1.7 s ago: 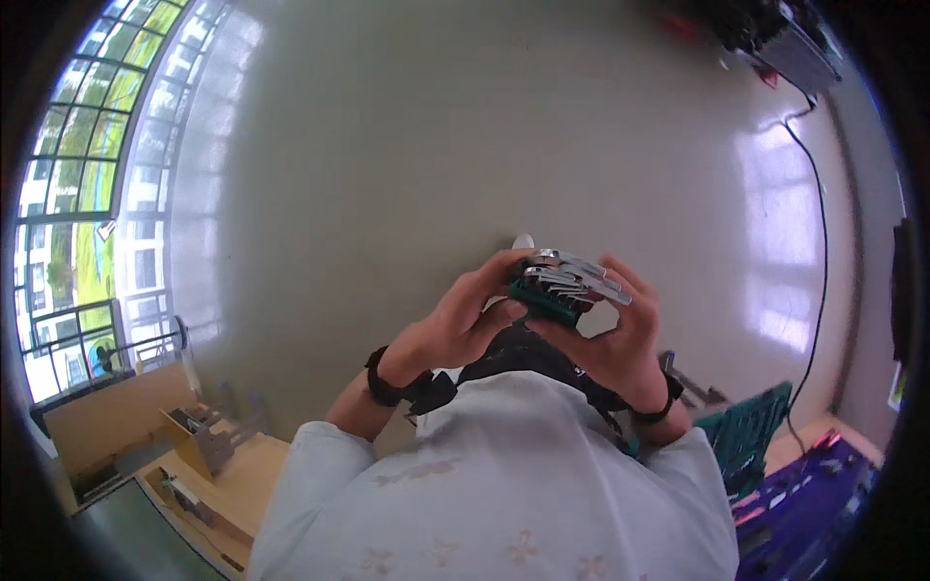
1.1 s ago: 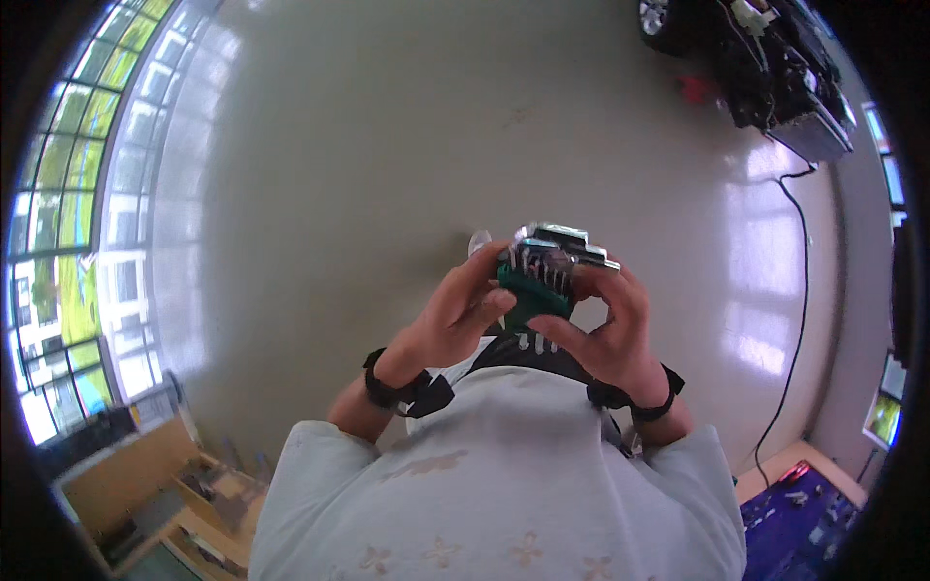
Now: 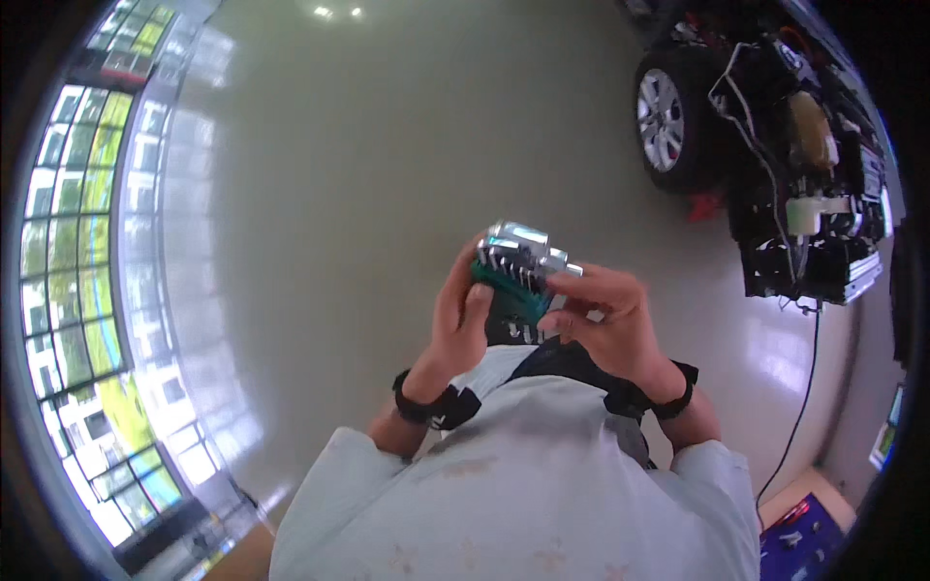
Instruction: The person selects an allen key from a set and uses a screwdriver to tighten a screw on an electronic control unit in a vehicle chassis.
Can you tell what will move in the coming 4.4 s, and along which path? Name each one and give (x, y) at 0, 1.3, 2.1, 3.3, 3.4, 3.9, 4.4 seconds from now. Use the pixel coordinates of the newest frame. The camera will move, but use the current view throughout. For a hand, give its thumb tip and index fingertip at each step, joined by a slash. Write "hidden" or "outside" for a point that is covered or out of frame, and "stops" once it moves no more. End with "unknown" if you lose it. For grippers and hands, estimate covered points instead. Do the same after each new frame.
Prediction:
allen key set in green holder: (514, 276) outside outside outside outside outside outside
left hand: (480, 275)/(488, 229) outside outside outside outside outside outside
right hand: (546, 313)/(545, 277) outside outside outside outside outside outside

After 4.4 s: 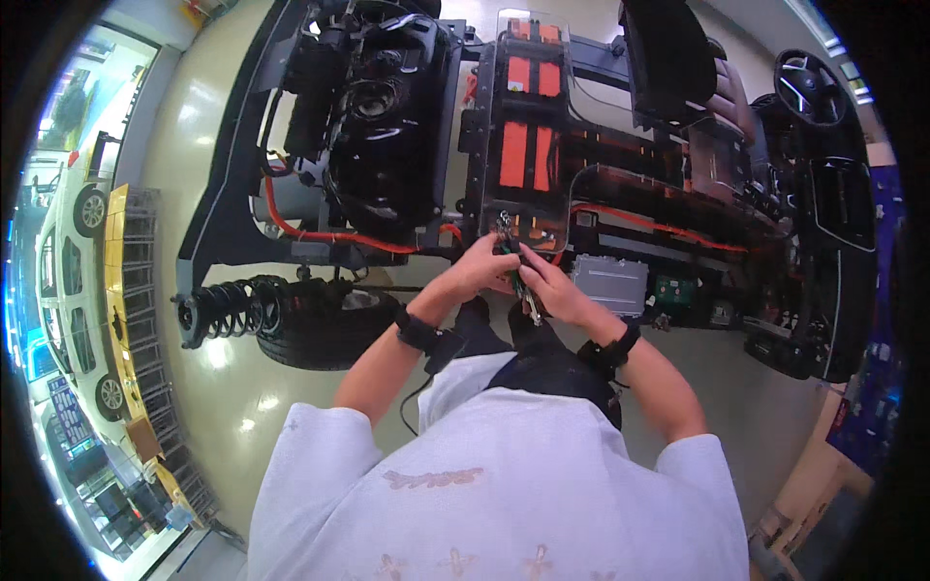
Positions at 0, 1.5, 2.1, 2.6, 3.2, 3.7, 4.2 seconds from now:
allen key set in green holder: (514, 264) (522, 236) (521, 238) (521, 236) (519, 230) stops
left hand: (516, 259)/(518, 246) (502, 237)/(499, 234) (501, 236)/(496, 239) (502, 232)/(497, 226) (504, 218)/(500, 218) stops
right hand: (522, 267)/(519, 241) (535, 237)/(532, 232) (538, 234)/(544, 249) (538, 229)/(547, 238) (521, 233)/(529, 226) (518, 230)/(528, 209) (518, 232)/(526, 211)

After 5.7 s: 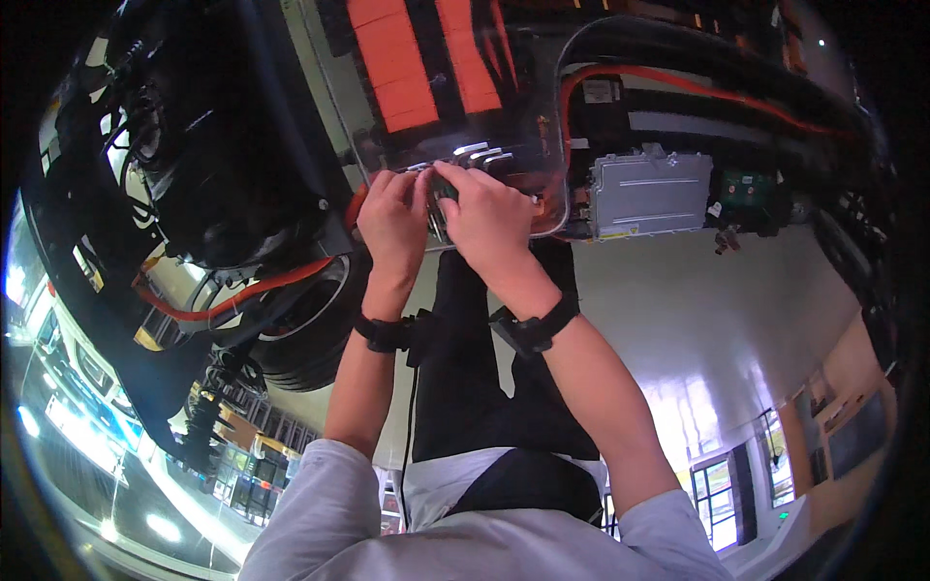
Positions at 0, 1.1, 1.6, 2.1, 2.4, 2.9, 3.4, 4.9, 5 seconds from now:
allen key set in green holder: (448, 189) (444, 194) (441, 197) (447, 194) (450, 189) (455, 213) (455, 213) (455, 213) hidden
single L-shaped allen key: hidden hidden (433, 190) (439, 191) (441, 202) (445, 218) hidden (636, 251) (635, 251)
left hand: (421, 173)/(415, 173) (426, 174)/(413, 176) (425, 169)/(420, 167) (437, 175)/(422, 170) (446, 179)/(436, 174) (422, 198)/(426, 207) (588, 352)/(585, 330) (614, 245)/(625, 239) (616, 251)/(627, 240)
right hand: (447, 198)/(446, 163) (446, 197)/(447, 163) (449, 194)/(450, 160) (449, 190)/(450, 159) (453, 188)/(453, 159) (470, 204)/(468, 187) (586, 344)/(582, 340) (630, 248)/(627, 242) (632, 248)/(629, 242)

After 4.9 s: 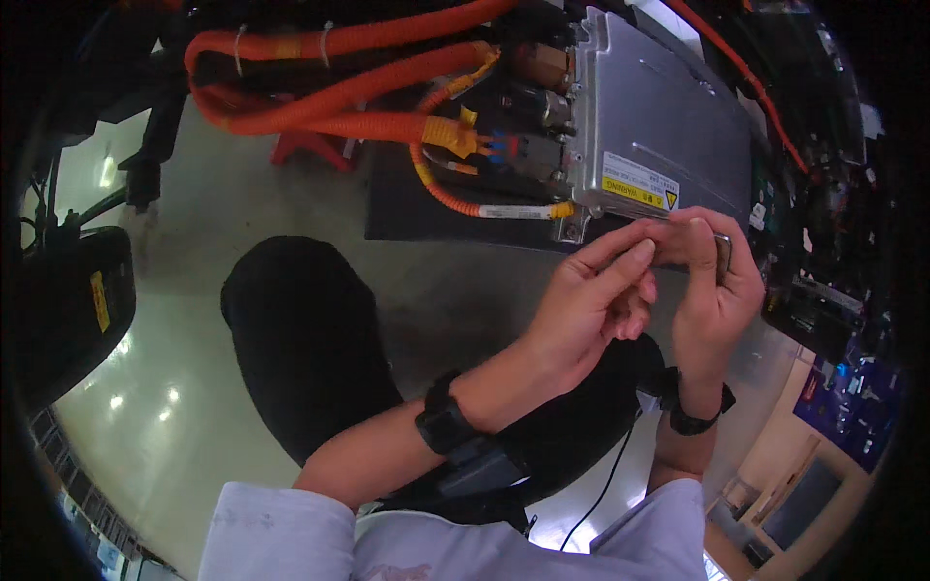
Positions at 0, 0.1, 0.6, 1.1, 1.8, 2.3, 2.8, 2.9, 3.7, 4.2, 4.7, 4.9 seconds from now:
single L-shaped allen key: (703, 235) (703, 234) (697, 230) (686, 224) (719, 191) (706, 229) (673, 197) (669, 209) (632, 203) (643, 206) (709, 296) (648, 367)
left hand: (635, 235)/(654, 226) (644, 245)/(663, 224) (633, 233)/(656, 218) (627, 227)/(655, 219) (717, 225)/(678, 188) (727, 248)/(703, 210) (671, 188)/(660, 176) (656, 219)/(651, 204) (654, 187)/(648, 168) (645, 199)/(631, 178) (664, 293)/(663, 276) (602, 399)/(625, 383)
right hand: (696, 217)/(677, 213) (703, 216)/(684, 212) (694, 214)/(679, 209) (692, 214)/(678, 213) (680, 209)/(710, 172) (672, 198)/(656, 183) (681, 198)/(668, 187) (684, 206)/(672, 194) (680, 207)/(657, 196) (696, 189)/(673, 181) (757, 298)/(730, 294) (660, 407)/(646, 382)

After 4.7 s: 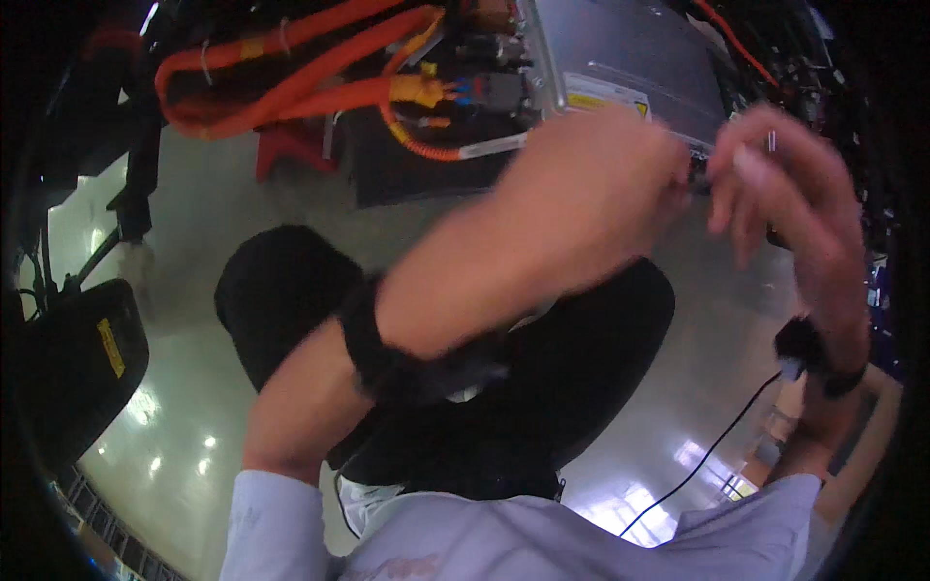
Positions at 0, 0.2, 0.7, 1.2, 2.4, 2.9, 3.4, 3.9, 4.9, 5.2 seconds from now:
single L-shaped allen key: (702, 180) (665, 277) (623, 274) (769, 318) hidden hidden hidden hidden hidden hidden
left hand: (659, 193)/(654, 180) (627, 325)/(647, 302) (599, 312)/(598, 305) (731, 381)/(713, 364) unknown
right hand: (744, 155)/(720, 169) (687, 309)/(666, 288) (643, 236)/(627, 242) (816, 245)/(774, 267) unknown

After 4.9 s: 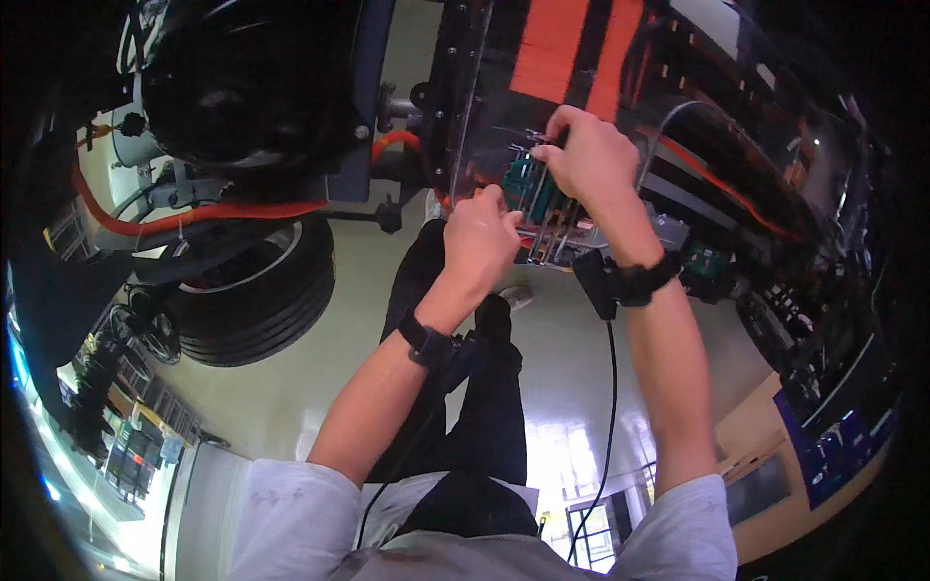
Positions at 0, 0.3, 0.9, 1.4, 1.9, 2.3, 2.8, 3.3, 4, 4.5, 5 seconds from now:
left hand: (515, 212)/(497, 214) (514, 205)/(488, 202) (582, 381)/(567, 374) (716, 444)/(713, 437) (746, 462)/(743, 458) (779, 427)/(778, 422) (790, 425)/(789, 423) (801, 407)/(799, 405) (811, 400)/(811, 399) (818, 391)/(817, 390) (820, 376)/(819, 375)
right hand: (537, 151)/(561, 137) (536, 149)/(550, 131) (647, 449)/(648, 433) (678, 470)/(678, 462) (725, 458)/(727, 451) (750, 442)/(750, 437) (764, 443)/(766, 439) (785, 427)/(786, 424) (794, 418)/(792, 416) (793, 417)/(792, 415) (807, 400)/(806, 398)

